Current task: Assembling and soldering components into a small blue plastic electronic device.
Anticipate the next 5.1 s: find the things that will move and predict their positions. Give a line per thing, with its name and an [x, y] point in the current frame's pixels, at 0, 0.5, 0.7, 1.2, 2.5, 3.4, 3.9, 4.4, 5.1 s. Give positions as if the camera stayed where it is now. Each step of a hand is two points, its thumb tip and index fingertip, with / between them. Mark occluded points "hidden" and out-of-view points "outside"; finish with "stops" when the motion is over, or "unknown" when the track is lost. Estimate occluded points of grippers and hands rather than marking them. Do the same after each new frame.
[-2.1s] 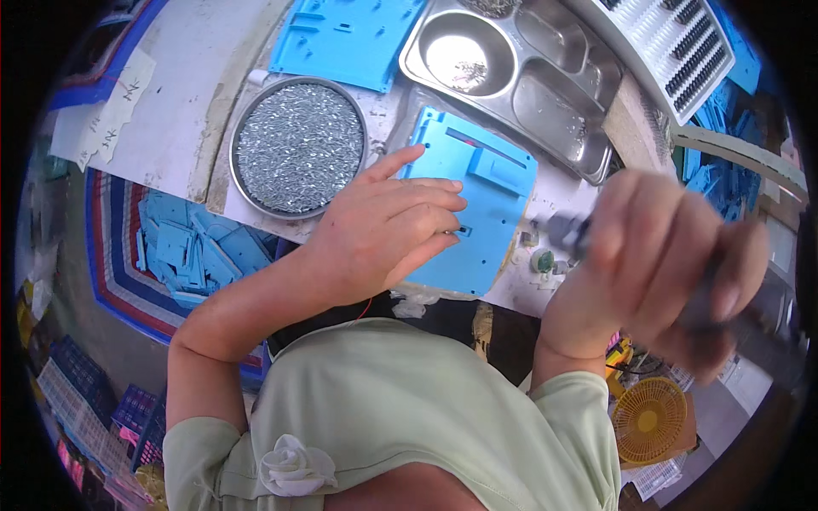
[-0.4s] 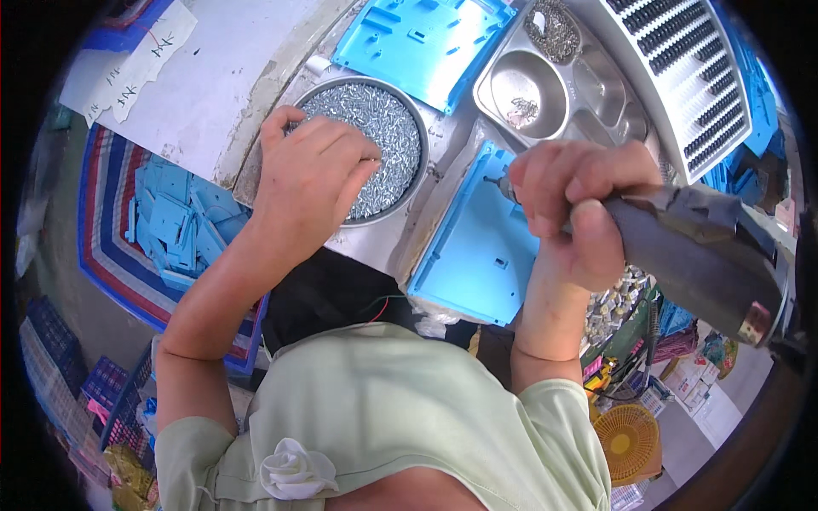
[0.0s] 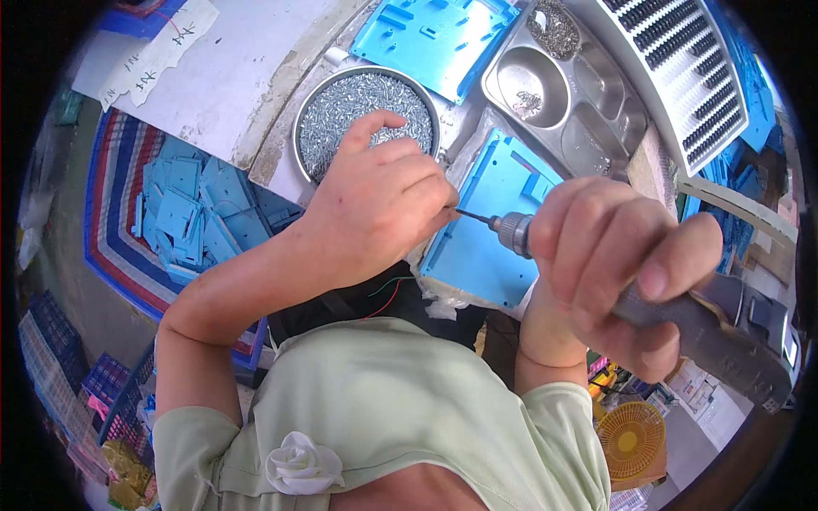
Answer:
grey electric screwdriver: [665, 313] [640, 343] [608, 333] [626, 376] [684, 327] [711, 382] [725, 279] [755, 201] [755, 201]
closed blue plastic device: [496, 220] [496, 220] [496, 220] [496, 220] [499, 221] [329, 131] hidden hidden hidden
open blue casing with circuit board: hidden hidden hidden hidden hidden hidden hidden outside [545, 267]
left hand: [441, 212]/[441, 204] [424, 225]/[426, 216] [405, 214]/[390, 206] [437, 253]/[436, 242] [484, 253]/[512, 231] [260, 114]/[227, 80] [167, 102]/[144, 96] outside [423, 281]/[424, 274]
right hand: [655, 363]/[665, 279] [587, 348]/[582, 275] [461, 296]/[492, 255] [593, 400]/[594, 328] [651, 303]/[647, 280] [697, 374]/[705, 326] [700, 255]/[703, 217] [686, 264]/[730, 266] [528, 243]/[550, 213]

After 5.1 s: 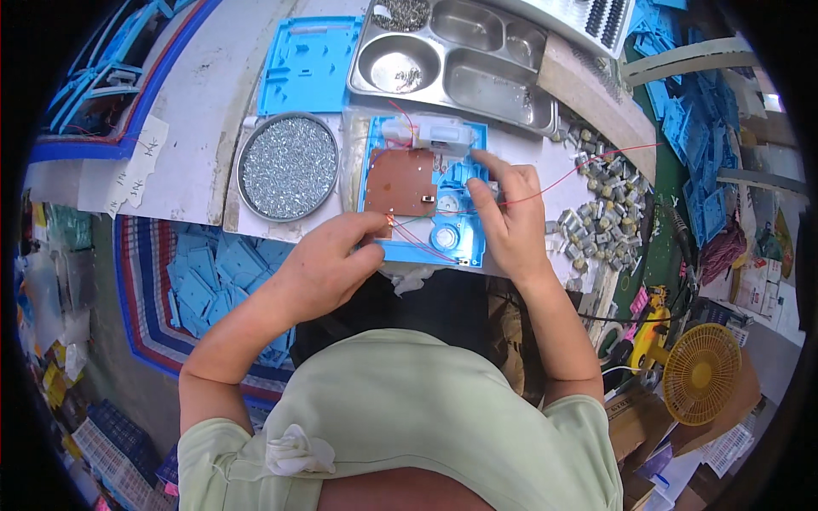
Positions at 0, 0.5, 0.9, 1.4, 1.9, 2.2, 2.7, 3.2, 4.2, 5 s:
open blue casing with circuit board: [424, 189] [409, 182] [414, 184] [412, 183] [412, 187] [413, 192] [415, 192] [416, 184] [398, 192] [412, 189]
left hand: [376, 265]/[370, 256] [373, 265]/[372, 258] [430, 268]/[441, 241] [361, 280]/[354, 280] [364, 272]/[366, 258] [359, 274]/[364, 260] [361, 272]/[361, 258] [358, 265]/[362, 250] [350, 270]/[353, 252] [491, 90]/[495, 81]
right hand: [461, 193]/[474, 159] [459, 174]/[454, 158] [449, 304]/[435, 283] [384, 269]/[380, 247] [452, 228]/[451, 205] outside outside [454, 225]/[448, 212] [555, 170]/[557, 153] [575, 179]/[585, 182]

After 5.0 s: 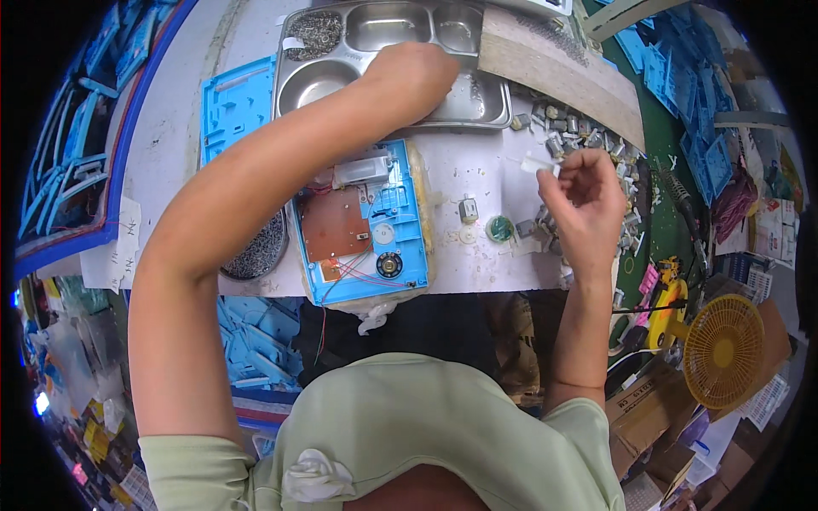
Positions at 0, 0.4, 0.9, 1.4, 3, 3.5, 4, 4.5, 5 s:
grey electric screwdriver: hidden hidden hidden hidden hidden hidden hidden [378, 99] [345, 79]
small white plastic bracket: [537, 166] [529, 224] [400, 282] [468, 277] [400, 234] stops
left hand: [431, 89]/[436, 77] [417, 185]/[431, 163] [372, 282]/[387, 277] [373, 201]/[364, 201] [351, 233]/[349, 227] [361, 239]/[354, 234] [369, 245]/[363, 239] [373, 242]/[366, 235] [370, 235]/[363, 229]
right hand: [540, 172]/[554, 172] [522, 238]/[541, 208] [417, 291]/[412, 273] [462, 300]/[469, 267] [418, 246]/[409, 223] [421, 216]/[416, 190] unknown

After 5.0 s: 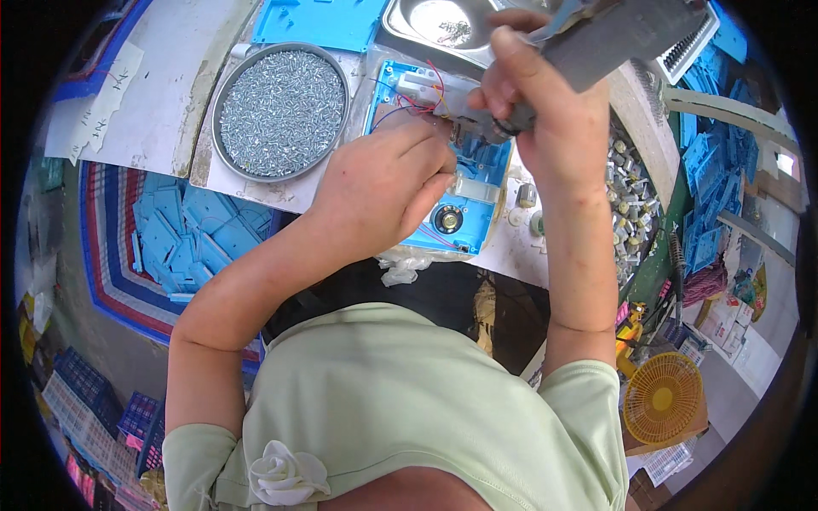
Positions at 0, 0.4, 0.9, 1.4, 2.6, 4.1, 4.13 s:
grey electric screwdriver: [601, 45] [689, 153] [763, 179] [702, 36] stops
small silver motor: hidden hidden hidden hidden [623, 236] [582, 228] [580, 226]
left hand: [444, 179]/[444, 170] [464, 176]/[461, 158] [425, 208]/[435, 195] [387, 236]/[408, 211] [619, 210]/[624, 186] [594, 45]/[591, 36] [595, 45]/[591, 37]
right hand: [522, 38]/[491, 21] [662, 126]/[607, 50] [714, 148]/[727, 112] [657, 152]/[683, 125] [601, 235]/[629, 211] [559, 242]/[589, 210] [558, 242]/[588, 209]

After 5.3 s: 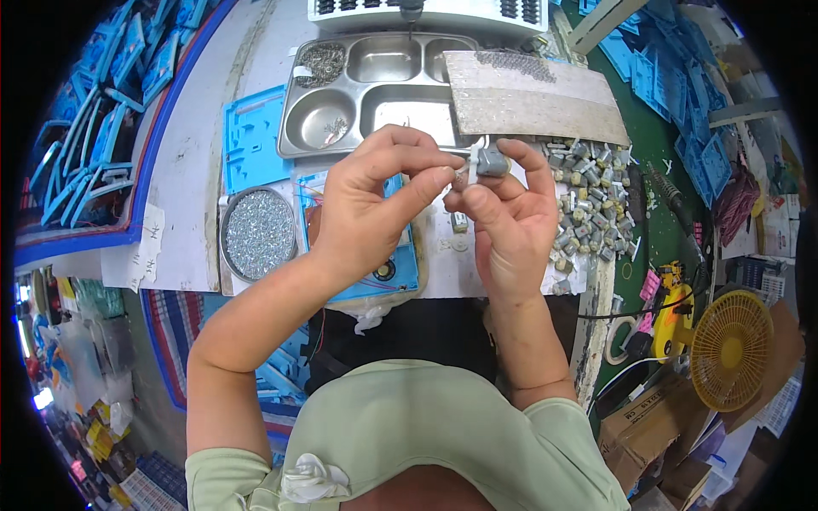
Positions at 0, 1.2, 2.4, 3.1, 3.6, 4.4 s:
small silver motor: [491, 162] [549, 214] [426, 277] [410, 287] [401, 292] [405, 209]
left hand: [441, 181]/[451, 163] [340, 286]/[345, 269] [398, 300]/[390, 265] [387, 298]/[378, 288] [376, 296]/[363, 290] [382, 291]/[377, 259]
right hand: [468, 195]/[498, 143] [546, 229]/[548, 195] [419, 300]/[406, 253] [409, 297]/[400, 259] [406, 299]/[391, 287] [416, 220]/[404, 196]

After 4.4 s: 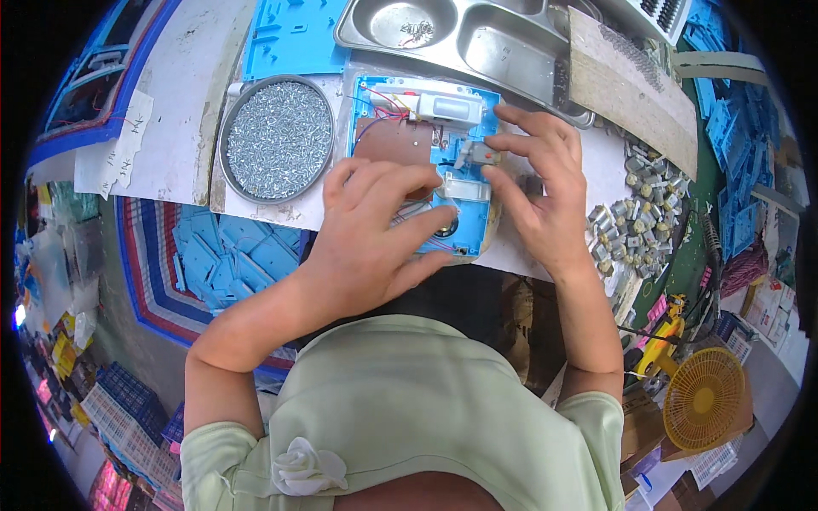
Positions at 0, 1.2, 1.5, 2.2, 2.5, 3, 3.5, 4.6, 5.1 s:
black soldering iron: [713, 236] [713, 236] [713, 236] [713, 236] [713, 236] [713, 236] [713, 236] [713, 236] [699, 300]
left hand: [434, 249]/[446, 211] [378, 134]/[371, 120] [381, 132]/[377, 124] [394, 166]/[402, 137] [421, 143]/[413, 118] [404, 153]/[393, 145] [376, 109]/[368, 75] [456, 161]/[456, 150] [456, 155]/[456, 145]
right hand: [493, 173]/[496, 143] [434, 145]/[431, 135] [438, 142]/[430, 130] [448, 132]/[446, 120] [456, 126]/[461, 115] [466, 129]/[469, 118] [489, 135]/[495, 131] [713, 285]/[709, 275] [701, 327]/[703, 315]

